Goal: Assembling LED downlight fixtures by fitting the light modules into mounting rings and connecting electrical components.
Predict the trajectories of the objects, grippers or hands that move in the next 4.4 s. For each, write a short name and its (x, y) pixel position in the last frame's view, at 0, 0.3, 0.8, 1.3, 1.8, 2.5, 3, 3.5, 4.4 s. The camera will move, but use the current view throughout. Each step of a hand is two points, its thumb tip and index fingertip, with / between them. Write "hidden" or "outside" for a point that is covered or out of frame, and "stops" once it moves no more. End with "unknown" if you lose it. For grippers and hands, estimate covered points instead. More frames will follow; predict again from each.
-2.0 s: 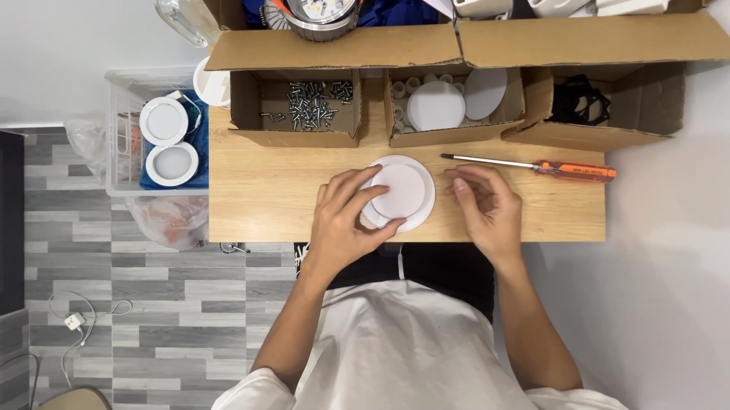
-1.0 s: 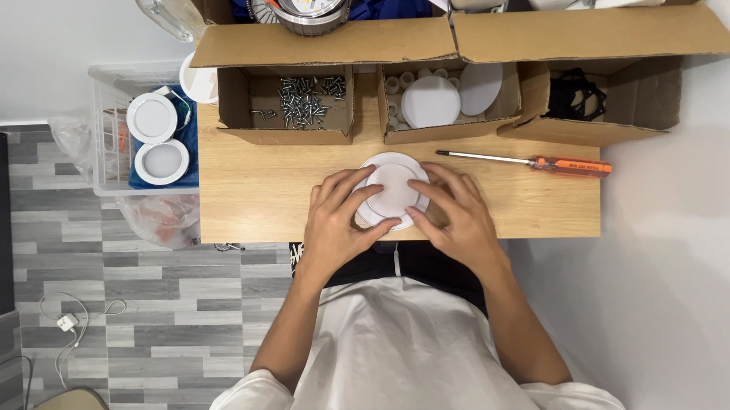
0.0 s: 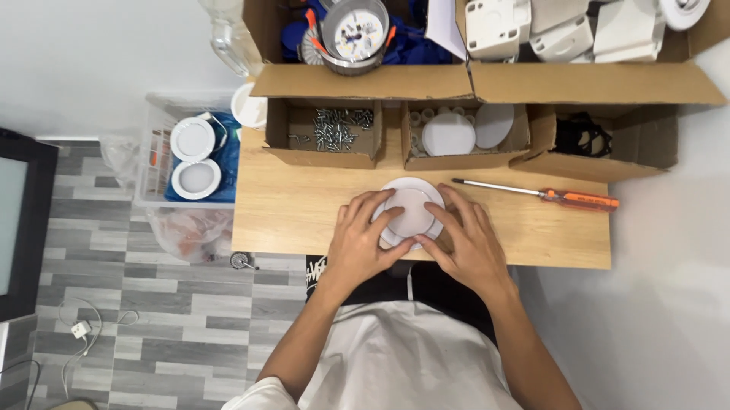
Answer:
grey LED module with orange clips: (355, 32) (355, 32) (355, 32) outside (383, 182) (417, 245) (411, 214) stops
left hand: (412, 240)/(403, 212) (414, 241)/(403, 213) (392, 60)/(356, 10) outside (341, 146)/(387, 126) (405, 268)/(404, 213) (398, 232)/(394, 188) stops
right hand: (418, 236)/(426, 207) (419, 237)/(430, 203) (426, 236)/(443, 192) (425, 236)/(434, 202) (454, 230)/(461, 201) (442, 242)/(442, 218) (425, 220)/(431, 192) stops

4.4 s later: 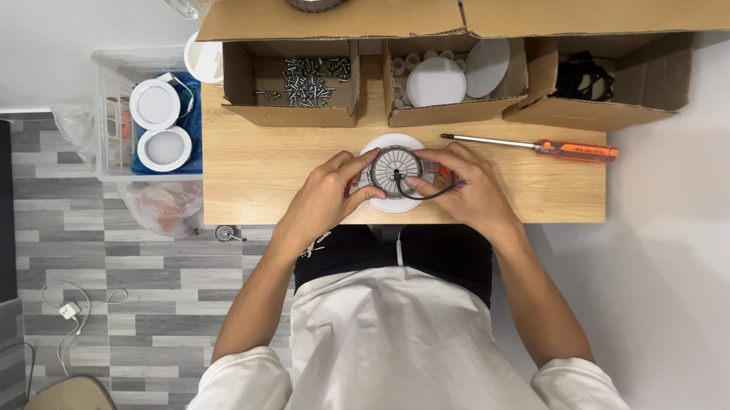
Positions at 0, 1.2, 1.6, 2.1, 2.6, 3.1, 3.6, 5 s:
white mounting ring: (395, 173) (395, 173) (395, 173) (402, 173) (409, 195) (420, 227) (416, 230) (423, 236)
grey LED module with orange clips: (396, 171) (395, 171) (395, 171) (406, 174) (396, 196) (401, 227) (397, 228) (405, 233)
left hand: (383, 192)/(379, 150) (379, 195)/(377, 155) (381, 203)/(383, 143) (406, 203)/(406, 148) (408, 228)/(402, 165) (416, 252)/(414, 189) (411, 250)/(416, 194) (416, 250)/(428, 204)
right hand: (408, 183)/(414, 153) (407, 182)/(413, 155) (407, 183)/(413, 156) (407, 183)/(413, 156) (421, 218)/(441, 159) (392, 282)/(435, 170) (385, 282)/(431, 174) (407, 292)/(429, 175)

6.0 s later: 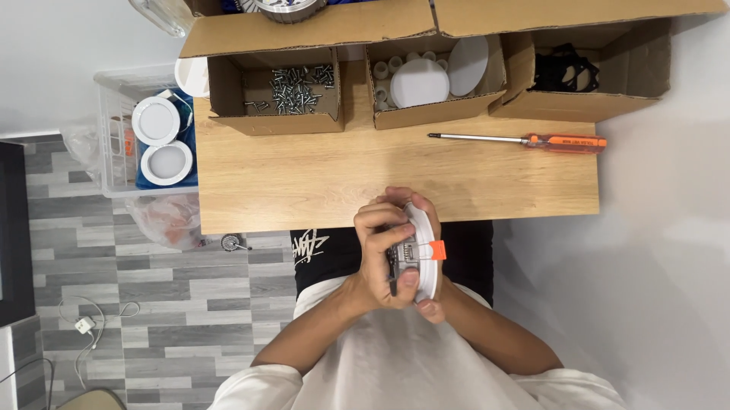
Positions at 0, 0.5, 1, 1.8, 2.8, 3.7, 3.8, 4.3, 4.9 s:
white mounting ring: (425, 251) (426, 247) (433, 250) (436, 266) (397, 240) (404, 252) (404, 247) (254, 209) (107, 150)
frosted white diffuser disc: hidden hidden hidden hidden hidden (404, 255) (404, 248) (254, 209) (107, 150)
grey LED module with orange clips: (406, 252) (409, 246) (416, 243) (419, 260) (397, 224) (402, 228) hidden hidden hidden
left hand: (414, 275)/(412, 233) (423, 271)/(410, 222) (416, 274)/(411, 210) (422, 293)/(422, 229) (381, 252)/(382, 219) (379, 268)/(379, 226) (376, 255)/(378, 219) (196, 216)/(213, 194) (107, 164)/(113, 165)
right hand: (413, 303)/(422, 194) (424, 298)/(426, 183) (402, 292)/(441, 191) (416, 321)/(439, 238) (418, 243)/(421, 208) (426, 263)/(434, 225) (432, 252)/(435, 216) (442, 199)/(441, 182) (419, 188)/(425, 180)

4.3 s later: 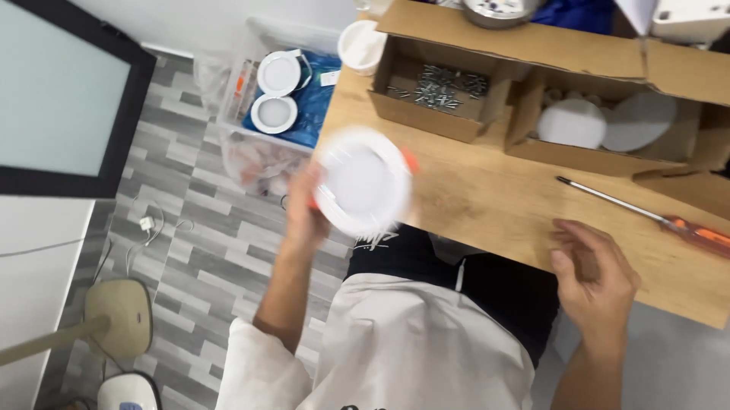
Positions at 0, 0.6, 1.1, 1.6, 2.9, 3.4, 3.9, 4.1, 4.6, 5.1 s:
white mounting ring: (362, 182) (237, 82) (266, 100) (269, 103) (282, 107) stops
frosted white diffuser disc: (362, 182) (237, 82) (266, 100) (269, 103) (282, 107) stops
grey LED module with orange clips: (500, 6) (500, 6) (500, 6) (500, 6) outside (398, 154) (380, 167) (382, 164) stops
white mounting ring: hidden hidden hidden hidden outside outside outside outside outside (664, 96)
left hand: (316, 169)/(334, 155) (234, 95)/(237, 98) (271, 113)/(267, 109) (269, 113)/(266, 112) (487, 20)/(489, 14) (388, 186)/(393, 195) (372, 189)/(377, 194) (373, 187)/(380, 192) (377, 201)/(371, 188) (395, 225)/(391, 218)
right hand: (559, 244)/(564, 226) (532, 223)/(542, 218) (535, 220)/(541, 218) (532, 228)/(544, 222) (524, 239)/(538, 231) (522, 237)/(537, 230) (530, 242)/(536, 235) (619, 218)/(631, 210) outside unknown

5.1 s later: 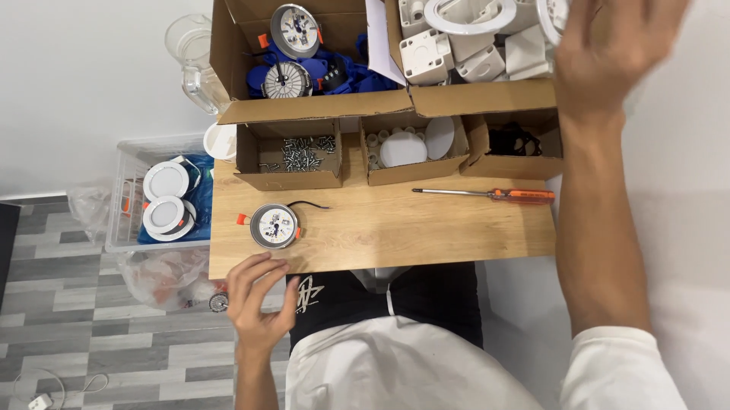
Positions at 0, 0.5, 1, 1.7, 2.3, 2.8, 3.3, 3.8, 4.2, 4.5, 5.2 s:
white mounting ring: (427, 121) (396, 214) (384, 236) stops
frosted white diffuser disc: (403, 150) (403, 150) (403, 150) (403, 150) (404, 148) (405, 139) (409, 165) (390, 235) (383, 232) stops
left hand: (296, 275)/(289, 270) (393, 277)/(351, 227) (394, 273)/(371, 219) (393, 277)/(365, 213) (395, 277)/(369, 215) (397, 273)/(370, 213) (397, 271)/(368, 209) (401, 263)/(380, 224) (392, 256)/(377, 228) stops

